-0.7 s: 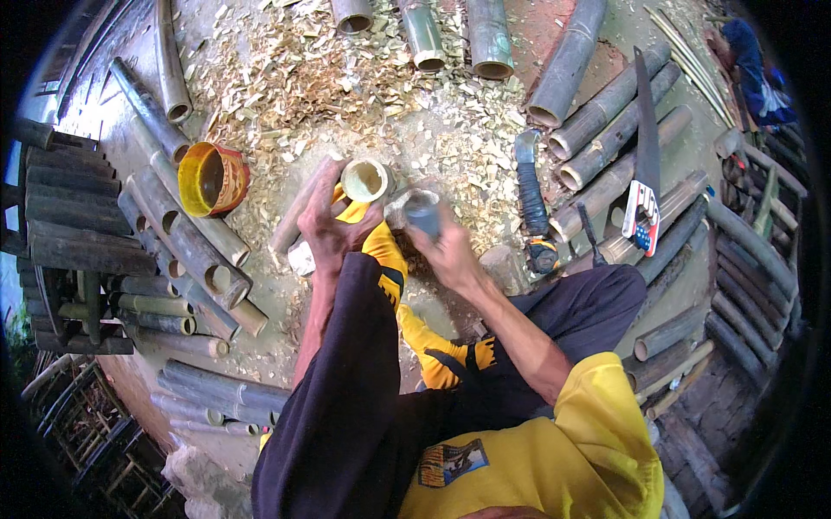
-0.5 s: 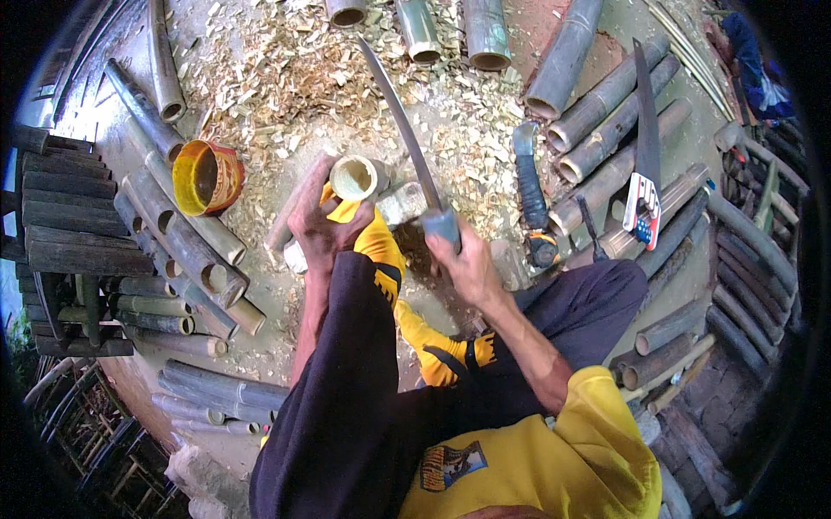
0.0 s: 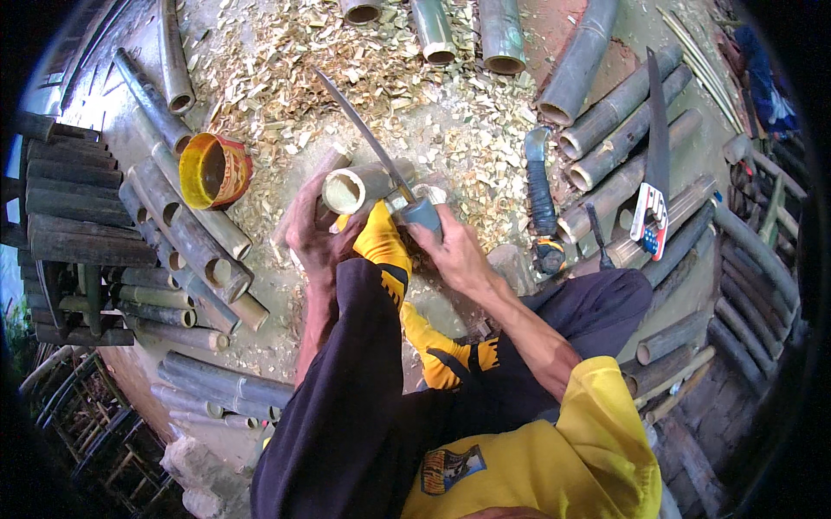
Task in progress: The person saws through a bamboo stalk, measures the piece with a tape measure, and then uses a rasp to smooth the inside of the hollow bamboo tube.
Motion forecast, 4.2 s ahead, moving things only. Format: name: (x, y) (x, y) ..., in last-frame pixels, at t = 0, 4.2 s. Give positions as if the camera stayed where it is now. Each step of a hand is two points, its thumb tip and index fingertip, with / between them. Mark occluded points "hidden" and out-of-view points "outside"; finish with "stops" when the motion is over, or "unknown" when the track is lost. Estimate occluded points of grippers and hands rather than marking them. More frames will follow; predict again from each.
machete with blue handle: (378, 151) (418, 115)
right hand: (415, 229)/(428, 212) (443, 229)/(444, 213)

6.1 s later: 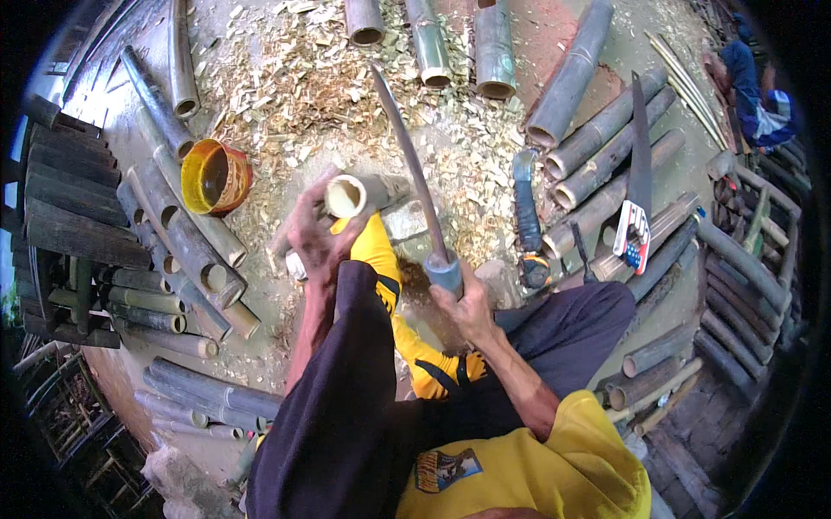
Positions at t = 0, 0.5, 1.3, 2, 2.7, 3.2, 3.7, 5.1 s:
machete with blue handle: (419, 184) (413, 173) (445, 189) (421, 197) (442, 237) (426, 196) (418, 178) (446, 165)
short hollow bamboo tube: (365, 193) (363, 203) (354, 212) (361, 206) (369, 204) (373, 205) (340, 216) (350, 208)
left hand: (359, 208)/(329, 185) (366, 220)/(334, 203) (295, 221)/(275, 201) (311, 170)/(287, 167) (324, 168)/(299, 163) (314, 173)/(294, 162) (284, 191)/(277, 184) (307, 172)/(283, 170)
right hand: (433, 292)/(445, 269) (426, 276)/(444, 247) (446, 279)/(463, 256) (429, 262)/(448, 245) (434, 260)/(451, 248) (426, 262)/(441, 250) (425, 259)/(448, 239) (427, 255)/(446, 236)

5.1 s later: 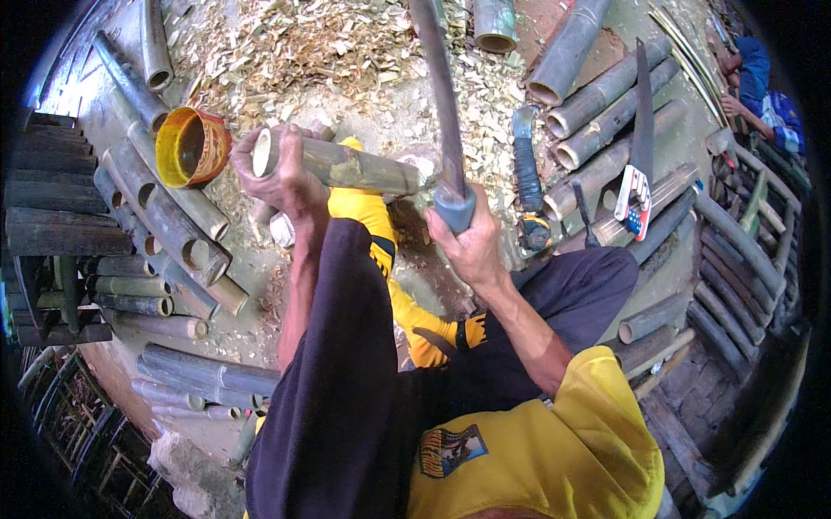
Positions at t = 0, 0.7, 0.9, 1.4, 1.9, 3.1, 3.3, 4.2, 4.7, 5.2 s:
machete with blue handle: (445, 117) (419, 139) (418, 149) (417, 148) (422, 147) (465, 123) (421, 142) (419, 131) (436, 116) (473, 115)
short hollow bamboo tube: (340, 165) (342, 174) (361, 165) (355, 160) (358, 159) (353, 152) (349, 155) (339, 151) (336, 160) (338, 166)
left hand: (290, 127)/(263, 127) (298, 141)/(271, 127) (304, 130)/(284, 117) (297, 124)/(260, 125) (296, 120)/(264, 124) (308, 115)/(267, 118) (305, 114)/(266, 111) (287, 110)/(248, 114) (271, 126)/(244, 133) (287, 134)/(258, 128)
right hand: (426, 214)/(445, 194) (423, 222)/(435, 210) (423, 219)/(434, 211) (423, 212)/(448, 194) (429, 214)/(448, 196) (431, 206)/(451, 190) (429, 207)/(447, 192) (432, 209)/(452, 191) stops

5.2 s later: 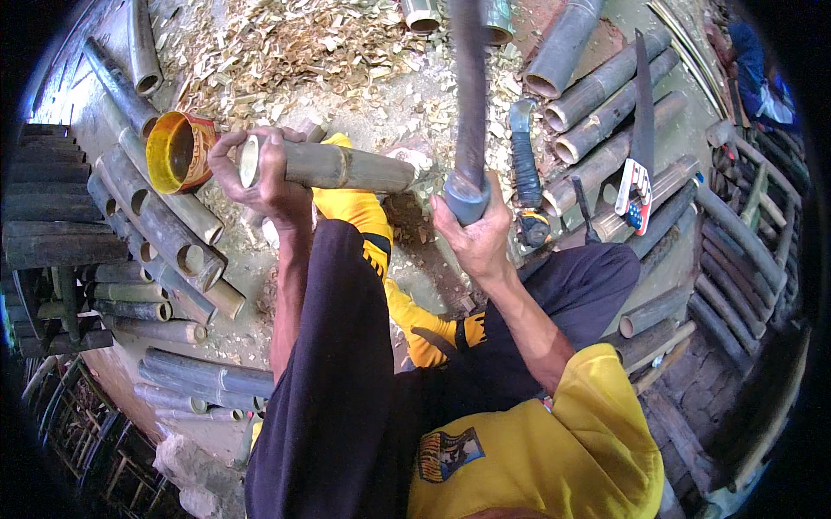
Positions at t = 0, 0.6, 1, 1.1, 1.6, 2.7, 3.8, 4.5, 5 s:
machete with blue handle: (471, 110) (412, 139) (416, 140) (415, 144) (406, 140) (463, 109) (424, 130) (461, 112) (475, 116)
short hollow bamboo tube: (331, 166) (345, 162) (344, 161) (336, 159) (331, 169) (330, 169) (350, 154) (338, 172) (335, 165)
left hand: (278, 135)/(248, 130) (279, 143)/(251, 124) (283, 134)/(249, 120) (271, 124)/(241, 121) (258, 146)/(228, 143) (268, 159)/(244, 141) (283, 121)/(252, 126) (273, 168)/(246, 146) (263, 139)/(233, 143)
right hand: (432, 202)/(452, 184) (428, 210)/(438, 194) (427, 216)/(440, 198) (432, 219)/(447, 200) (421, 220)/(436, 199) (433, 201)/(455, 179) (432, 199)/(448, 182) (433, 202)/(452, 179) (433, 209)/(457, 190)

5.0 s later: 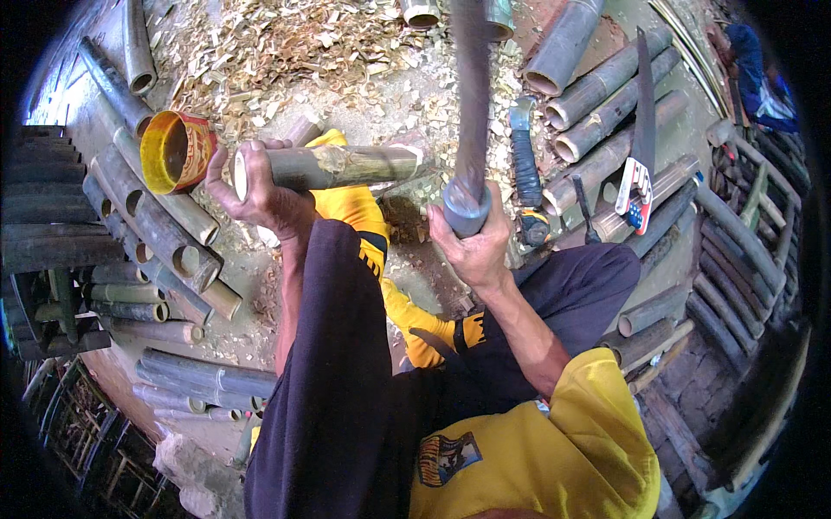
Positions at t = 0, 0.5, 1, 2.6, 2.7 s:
machete with blue handle: (473, 114) (454, 121) (441, 140) (419, 130) (416, 133)
short hollow bamboo tube: (328, 166) (338, 169) (330, 114) (344, 153) (342, 156)
left hand: (253, 140)/(223, 144) (263, 159)/(237, 150) (338, 122)/(318, 103) (280, 119)/(272, 114) (274, 120)/(268, 115)
right hand: (430, 210)/(454, 190) (429, 208)/(442, 188) (431, 224)/(438, 207) (426, 198)/(443, 187) (425, 198)/(442, 189)

